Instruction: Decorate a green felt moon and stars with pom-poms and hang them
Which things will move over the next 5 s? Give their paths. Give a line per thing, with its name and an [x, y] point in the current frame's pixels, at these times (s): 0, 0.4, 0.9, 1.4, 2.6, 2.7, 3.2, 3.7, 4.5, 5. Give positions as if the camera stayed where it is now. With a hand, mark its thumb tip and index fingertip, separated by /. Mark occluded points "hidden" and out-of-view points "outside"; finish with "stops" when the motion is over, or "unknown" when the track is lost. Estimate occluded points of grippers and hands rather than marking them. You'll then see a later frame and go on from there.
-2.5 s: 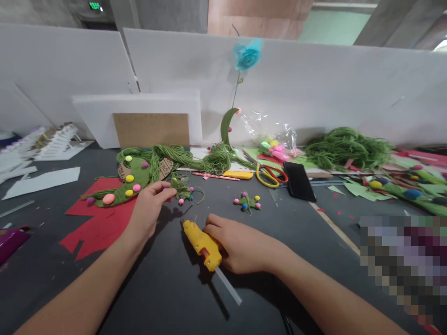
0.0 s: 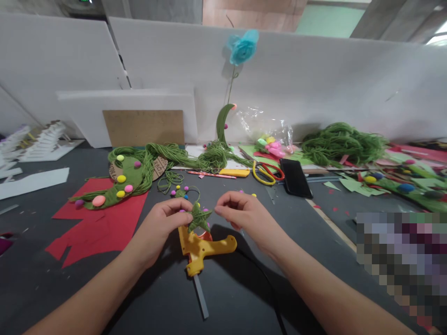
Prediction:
small green star with pom-poms: [200, 219] [198, 217] [199, 213] [201, 215] [197, 212] [199, 212] [197, 212] [196, 212] [197, 210] [195, 207]
right hand: [216, 209]/[218, 213] [212, 211]/[214, 214] [215, 214]/[211, 204] [214, 215]/[214, 197] [214, 216]/[207, 217] [216, 215]/[209, 216] [220, 212]/[210, 212] [212, 221]/[203, 219] [207, 222]/[199, 219] [215, 206]/[220, 223]

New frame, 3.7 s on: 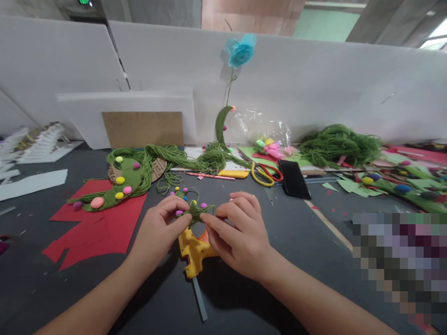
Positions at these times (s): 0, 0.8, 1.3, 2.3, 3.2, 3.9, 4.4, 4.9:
small green star with pom-poms: [195, 213] [196, 211] [194, 209] [194, 208] [188, 203] [175, 204] [157, 215] [152, 221]
green felt moon with pom-poms: [127, 183] [127, 183] [127, 183] [127, 183] [127, 183] [127, 183] [126, 177] [132, 142]
left hand: [191, 214]/[190, 217] [191, 215]/[191, 219] [187, 212]/[187, 216] [193, 211]/[189, 212] [185, 203]/[181, 204] [169, 201]/[170, 202] [148, 210]/[159, 209] [144, 213]/[160, 214]
right hand: [210, 222]/[202, 220] [205, 224]/[197, 221] [213, 207]/[219, 224] [204, 216]/[206, 224] [228, 201]/[232, 216] [144, 166]/[138, 165] [129, 170]/[132, 173] [141, 125]/[142, 130]

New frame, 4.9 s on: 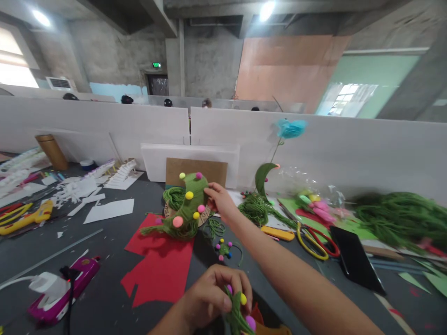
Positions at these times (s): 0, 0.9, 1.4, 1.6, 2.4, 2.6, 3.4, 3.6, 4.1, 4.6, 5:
yellow hot glue gun: [264, 327] outside [235, 326] [211, 315] [198, 317] stops
small green star with pom-poms: [237, 315] outside outside outside outside outside [248, 316] outside outside outside outside
green felt moon with pom-poms: [195, 199] [341, 254] [332, 256] [311, 246] [279, 276] [271, 289] [271, 280] stops
left hand: [234, 306]/[238, 303] [240, 331]/[248, 329] outside outside outside outside [244, 307]/[243, 312] outside outside/[261, 334] outside outside
right hand: [204, 187]/[202, 189] [363, 235]/[361, 233] [352, 240]/[343, 231] [334, 231]/[327, 225] [291, 261]/[285, 257] [283, 271]/[279, 268] outside/[261, 312] outside outside/[338, 325] [334, 286]/[329, 290] [339, 285]/[333, 286]

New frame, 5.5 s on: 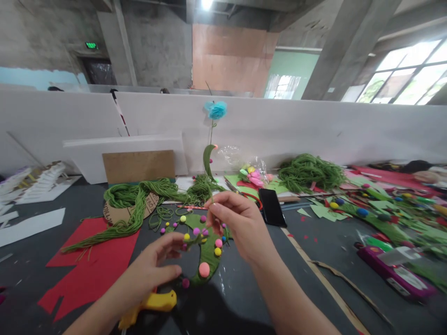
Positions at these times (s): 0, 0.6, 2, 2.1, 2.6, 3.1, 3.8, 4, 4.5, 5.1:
small green star with pom-poms: [196, 238] [239, 188] [161, 242] [163, 246] [167, 254] [180, 240] [185, 250] stops
left hand: [182, 267]/[189, 241] [200, 181]/[201, 179] [151, 244]/[162, 237] [156, 248]/[168, 237] [168, 253]/[175, 247] [169, 252]/[177, 235] [182, 247]/[179, 251] [179, 249]/[176, 254] [168, 245]/[170, 247] [166, 247]/[171, 245]
right hand: [210, 205]/[208, 209] [248, 164]/[249, 166] [166, 204]/[167, 209] [163, 207]/[165, 212] [178, 207]/[178, 211] [180, 209]/[181, 212] [184, 203]/[184, 205] [186, 206]/[186, 209] [187, 227]/[185, 229] [204, 210]/[200, 204]

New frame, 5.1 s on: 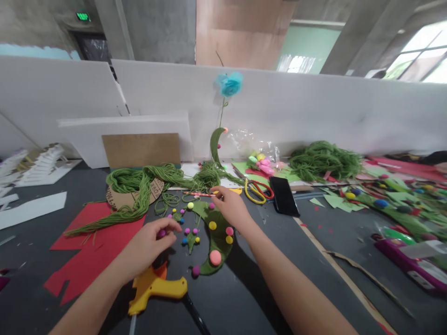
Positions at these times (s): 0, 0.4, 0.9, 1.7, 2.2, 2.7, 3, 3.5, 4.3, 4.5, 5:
green moon ornament with dangling stars: [214, 145] [214, 145] [209, 140] [224, 124] [226, 116] [227, 107] [223, 111] [231, 106] [231, 110] stops
right hand: [215, 198]/[209, 191] [218, 155]/[220, 153] [214, 147]/[217, 145] [223, 135]/[226, 132] [227, 132]/[230, 125] [228, 124]/[233, 119] [224, 127]/[230, 122] [232, 119]/[240, 115] [238, 119]/[247, 113] [239, 118]/[248, 113] [242, 118]/[250, 112]

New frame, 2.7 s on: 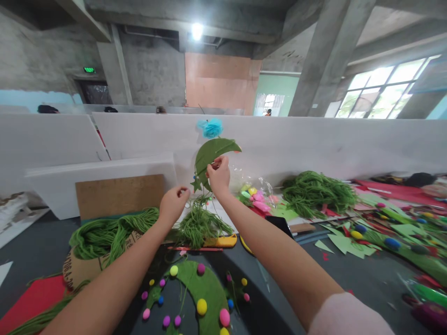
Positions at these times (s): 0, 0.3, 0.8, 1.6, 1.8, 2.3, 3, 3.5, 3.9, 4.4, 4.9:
green moon ornament with dangling stars: [207, 153] [204, 156] [211, 151] [212, 155] [213, 154] [215, 154] [216, 157] [197, 160] [173, 159] stops
left hand: [192, 195]/[192, 197] [203, 197]/[204, 199] [204, 210]/[202, 209] [176, 197]/[174, 195] [180, 194]/[178, 193] [202, 196]/[200, 194] [195, 188]/[192, 190] [202, 191]/[199, 187] [193, 179]/[193, 185] unknown
right hand: [211, 166]/[216, 161] [207, 169]/[213, 164] [215, 161]/[223, 157] [220, 162]/[229, 156] [221, 161]/[230, 156] [224, 161]/[232, 155] [221, 167]/[227, 161] [197, 180]/[196, 178] [199, 208]/[198, 208] [207, 205]/[206, 203] [209, 196]/[209, 194]

